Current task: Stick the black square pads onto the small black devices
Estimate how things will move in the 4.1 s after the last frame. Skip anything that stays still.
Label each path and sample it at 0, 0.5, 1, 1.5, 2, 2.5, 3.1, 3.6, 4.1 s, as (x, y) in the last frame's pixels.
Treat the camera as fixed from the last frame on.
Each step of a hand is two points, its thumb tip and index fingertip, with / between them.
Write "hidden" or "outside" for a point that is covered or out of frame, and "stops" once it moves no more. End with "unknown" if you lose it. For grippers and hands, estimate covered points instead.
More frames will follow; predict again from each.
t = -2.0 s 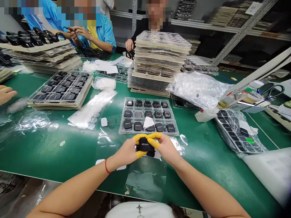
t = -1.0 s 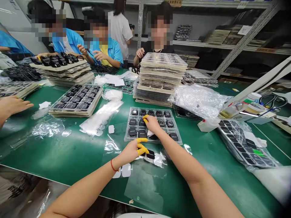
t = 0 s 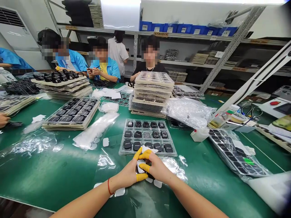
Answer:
small black square device: (141, 166) (141, 164) (138, 157) (138, 163) (137, 154) (136, 154) (136, 154) (137, 154) (140, 162)
small white wiping cloth: (148, 149) (148, 149) (148, 148) (137, 161) (145, 147) stops
clear film sheet carrying black pads: (148, 199) (148, 199) (148, 199) (148, 199) (145, 177) (147, 177) (144, 175) (144, 173) (143, 183)
left hand: (147, 175)/(145, 149) (146, 173)/(146, 159) (144, 166)/(143, 152) (146, 170)/(146, 159) (141, 160)/(139, 148) (141, 162)/(140, 148) (141, 161)/(140, 148) (142, 161)/(140, 149) (145, 169)/(146, 156)
right hand: (143, 165)/(137, 160) (161, 161)/(158, 158) (146, 154)/(146, 154) (141, 158)/(138, 157) (149, 157)/(146, 156) (149, 154)/(147, 154) (150, 153)/(148, 151) (149, 154)/(148, 154) (144, 157)/(144, 156)

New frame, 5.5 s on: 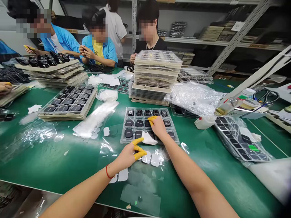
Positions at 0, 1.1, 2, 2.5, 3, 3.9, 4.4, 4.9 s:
small black square device: hidden (145, 155) (142, 156) (142, 150) (144, 153) (145, 153) (158, 128) (158, 123)
small white wiping cloth: (148, 139) (148, 139) (140, 158) (147, 139) stops
clear film sheet carrying black pads: (143, 185) (143, 185) (143, 185) (149, 180) (151, 180) (151, 181) (149, 186) (149, 186)
left hand: (146, 152)/(147, 152) (150, 163)/(150, 150) (150, 165)/(150, 154) (147, 156)/(145, 142) (150, 160)/(149, 146) (150, 161)/(150, 146) (150, 158)/(151, 159) (149, 154)/(149, 147)
right hand: (152, 119)/(150, 119) (154, 154)/(151, 154) (145, 153)/(143, 156) (146, 152)/(144, 153) (149, 150)/(149, 149) (149, 150)/(148, 151) (158, 126)/(155, 124) (167, 124)/(167, 121)

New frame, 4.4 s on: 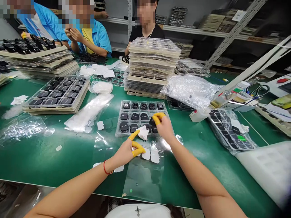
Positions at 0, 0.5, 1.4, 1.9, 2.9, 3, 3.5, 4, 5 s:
small black square device: (163, 116) (164, 116) (140, 149) (138, 144) (129, 132) (132, 137) (134, 136) (140, 145) (140, 147)
small white wiping cloth: (143, 133) (143, 133) (143, 133) (140, 143) (146, 127) stops
clear film sheet carrying black pads: (145, 176) (145, 176) (145, 176) (145, 176) (137, 151) (140, 151) (142, 149) (146, 162) (145, 163)
left hand: (145, 150)/(146, 151) (144, 147)/(145, 139) (145, 159)/(147, 144) (143, 154)/(145, 141) (135, 138)/(132, 127) (138, 143)/(135, 130) (138, 140)/(139, 132) (145, 153)/(144, 141) (144, 154)/(147, 139)
right hand: (153, 119)/(151, 117) (163, 117)/(162, 115) (161, 144)/(157, 142) (143, 144)/(140, 144) (143, 156)/(139, 148) (144, 151)/(141, 140) (146, 143)/(143, 141) (150, 142)/(149, 143) (144, 143)/(142, 143)

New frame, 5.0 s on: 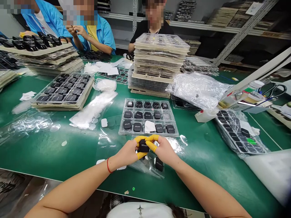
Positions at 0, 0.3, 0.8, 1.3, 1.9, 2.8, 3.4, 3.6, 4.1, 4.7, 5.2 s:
small black square device: (143, 146) (143, 146) (143, 146) (143, 145) (167, 114) stops
small black square device: (164, 105) (164, 105) (164, 105) (164, 105) (164, 105) (141, 147) (142, 148) (143, 146) (141, 144) (132, 131) (134, 134)
small white wiping cloth: (150, 127) (150, 127) (150, 127) (150, 127) (150, 127) (150, 127) (150, 127) (149, 126) (141, 139) (147, 128) (147, 128)
clear film sheet carrying black pads: (149, 163) (149, 164) (149, 164) (151, 161) (151, 161) (151, 161) (151, 161) (151, 161) (151, 161) (145, 147) (145, 148)
left hand: (147, 153)/(150, 138) (147, 152)/(150, 139) (146, 153)/(150, 139) (147, 152)/(149, 139) (147, 155)/(148, 137) (149, 156)/(147, 133) (147, 156)/(148, 144) (148, 154)/(148, 141) (146, 151)/(148, 140) (138, 136)/(135, 124) (141, 139)/(139, 130)
right hand: (148, 143)/(146, 142) (148, 143)/(146, 143) (148, 143)/(145, 142) (146, 143)/(146, 139) (166, 115)/(164, 114) (149, 149)/(139, 149) (167, 141)/(165, 139) (153, 131)/(154, 127) (142, 146)/(139, 147) (155, 140)/(150, 134) (158, 139)/(157, 141)

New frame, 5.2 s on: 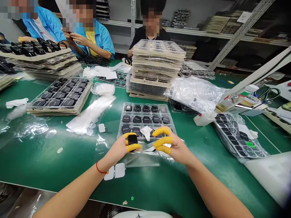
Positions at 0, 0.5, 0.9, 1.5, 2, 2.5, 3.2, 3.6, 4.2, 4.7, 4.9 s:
small black square device: (132, 140) (141, 153) (141, 153) (143, 152) (164, 109) stops
small black square device: (155, 109) (155, 109) (155, 109) (155, 109) (155, 109) (146, 123) (139, 150) (141, 149) (138, 149) (127, 141) (127, 141)
small white wiping cloth: (146, 132) (146, 132) (146, 132) (146, 132) (146, 132) (146, 132) (146, 132) (144, 131) (137, 143) (146, 132) (146, 132)
clear film sheet carrying black pads: (143, 156) (144, 171) (144, 171) (147, 170) (147, 170) (147, 170) (147, 170) (147, 170) (147, 170) (138, 164) (133, 179)
left hand: (140, 145)/(138, 135) (145, 160)/(148, 146) (145, 160)/(148, 146) (147, 161)/(149, 148) (144, 149)/(145, 142) (142, 145)/(142, 135) (145, 157)/(145, 143) (146, 156)/(145, 142) (144, 156)/(145, 145) (134, 144)/(127, 132) (134, 146)/(127, 133)
right hand: (156, 146)/(155, 147) (145, 147)/(144, 148) (145, 147)/(143, 147) (141, 148)/(137, 145) (162, 106)/(161, 105) (145, 125)/(142, 122) (162, 148)/(159, 147) (145, 134)/(144, 134) (140, 144)/(136, 144) (137, 157)/(135, 140) (134, 158)/(128, 162)

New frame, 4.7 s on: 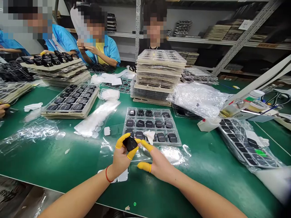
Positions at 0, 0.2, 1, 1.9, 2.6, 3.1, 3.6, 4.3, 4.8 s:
small black square device: (130, 144) (131, 144) (135, 141) (143, 151) (146, 150) (149, 113) (152, 113) (157, 113) (157, 113)
small black square device: (149, 113) (149, 113) (149, 113) (149, 113) (149, 113) (149, 113) (149, 114) (147, 153) (142, 148)
clear film sheet carrying black pads: (141, 165) (136, 180) (147, 161) (154, 184) (153, 186) (67, 175) outside hidden hidden
left hand: (137, 147)/(130, 136) (137, 149)/(131, 136) (141, 147)/(137, 135) (147, 159)/(147, 145) (148, 159)/(148, 143) (35, 178)/(43, 165) outside (153, 161)/(151, 141) (148, 156)/(147, 143)
right hand: (140, 160)/(138, 143) (137, 160)/(132, 164) (159, 135)/(159, 135) (147, 148)/(147, 147) (145, 142)/(143, 138) (151, 113)/(150, 112) (148, 117)/(148, 115) (150, 153)/(147, 150) (152, 137)/(150, 135)

